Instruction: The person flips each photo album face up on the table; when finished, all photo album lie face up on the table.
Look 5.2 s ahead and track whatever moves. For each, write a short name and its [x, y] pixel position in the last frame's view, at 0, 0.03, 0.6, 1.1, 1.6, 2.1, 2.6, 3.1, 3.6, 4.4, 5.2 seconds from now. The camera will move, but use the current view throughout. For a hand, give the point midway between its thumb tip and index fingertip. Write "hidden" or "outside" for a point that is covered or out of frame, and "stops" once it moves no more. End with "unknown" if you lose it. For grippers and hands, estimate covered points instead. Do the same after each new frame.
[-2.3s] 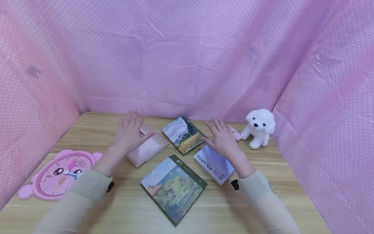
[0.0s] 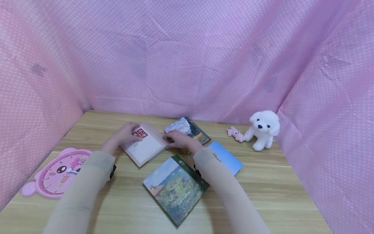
pale pink photo album with red characters: [144, 144] [144, 144] [145, 143] [144, 144] [145, 142] [148, 139] [151, 133] [150, 133] [148, 134] [140, 139] [143, 146]
left hand: [137, 132] [137, 132] [137, 129] [139, 127] [137, 125] [137, 121] [136, 116] [132, 118] [130, 118] [123, 125] [123, 135]
right hand: [161, 144] [161, 144] [162, 142] [161, 141] [161, 138] [160, 136] [160, 134] [157, 134] [155, 136] [147, 144] [152, 152]

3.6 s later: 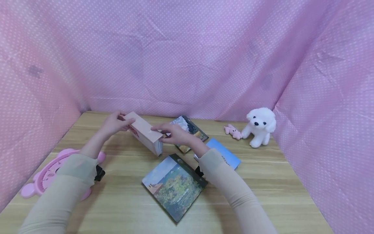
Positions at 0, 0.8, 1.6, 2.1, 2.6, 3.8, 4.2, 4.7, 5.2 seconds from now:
pale pink photo album with red characters: [145, 133] [138, 138] [141, 146] [142, 146] [141, 147] [141, 151] stops
left hand: [128, 118] [120, 125] [121, 135] [121, 138] [119, 141] [138, 127] [154, 124] [168, 127] [172, 130]
right hand: [152, 135] [144, 143] [150, 151] [152, 152] [154, 153] [179, 135] [191, 130] [199, 131] [199, 134]

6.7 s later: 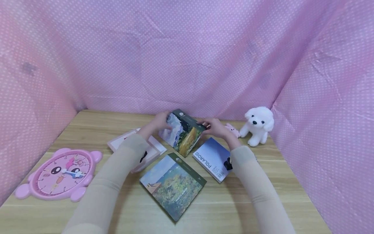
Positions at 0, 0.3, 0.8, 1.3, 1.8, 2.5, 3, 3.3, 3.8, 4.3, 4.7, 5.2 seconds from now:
photo album with wheat field and clouds painting: [182, 133] [184, 131] [187, 126] [189, 122] [187, 122] [184, 124] [180, 126] [180, 129] [180, 131] [182, 133] stops
left hand: [170, 120] [170, 118] [171, 114] [174, 109] [173, 108] [168, 112] [164, 116] [163, 119] [163, 126] [161, 131] [160, 133] [162, 135]
right hand: [198, 129] [198, 127] [199, 125] [200, 122] [199, 123] [194, 127] [190, 133] [189, 136] [187, 141] [185, 145] [184, 146] [189, 151]

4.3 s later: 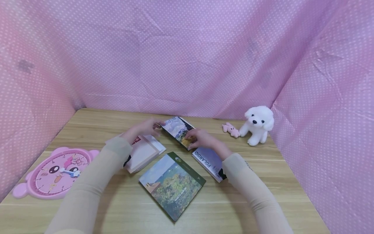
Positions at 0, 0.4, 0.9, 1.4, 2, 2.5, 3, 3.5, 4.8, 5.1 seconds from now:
green photo album with garden painting: [172, 185] [172, 185] [172, 185] [172, 185] [172, 185] [172, 185] [172, 186] [173, 186] [188, 165] [190, 160]
left hand: [160, 130] [160, 132] [162, 134] [168, 153] [168, 162] [167, 164] [169, 163] [169, 161] [172, 146] [173, 143]
right hand: [184, 145] [184, 146] [188, 151] [192, 167] [194, 182] [192, 183] [194, 185] [196, 185] [200, 171] [200, 168]

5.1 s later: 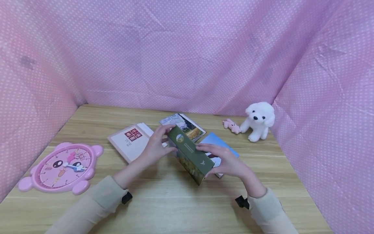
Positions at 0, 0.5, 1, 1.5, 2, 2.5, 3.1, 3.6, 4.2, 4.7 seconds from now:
green photo album with garden painting: [191, 155] [188, 157] [181, 161] [181, 166] [180, 170] [178, 175] [176, 179] stops
left hand: [174, 139] [172, 140] [166, 147] [161, 153] [160, 158] [158, 167] [157, 173] [155, 175] [170, 156] [196, 144]
right hand: [200, 164] [196, 166] [192, 174] [190, 181] [189, 183] [189, 185] [185, 190] [186, 191] [208, 168] [225, 155]

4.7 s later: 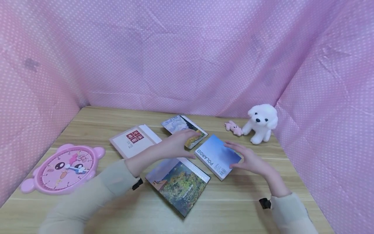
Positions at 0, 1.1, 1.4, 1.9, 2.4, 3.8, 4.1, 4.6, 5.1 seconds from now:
blue Polaroid photo album: [217, 157] [217, 157] [218, 157] [220, 157] [221, 156] [230, 148] [229, 147] [227, 149] [223, 152]
left hand: [198, 146] [210, 147] [211, 146] [211, 143] [212, 140] [215, 134] [214, 135] [213, 135] [209, 140]
right hand: [227, 157] [233, 158] [234, 157] [234, 158] [236, 156] [242, 150] [241, 152] [237, 156] [233, 159]

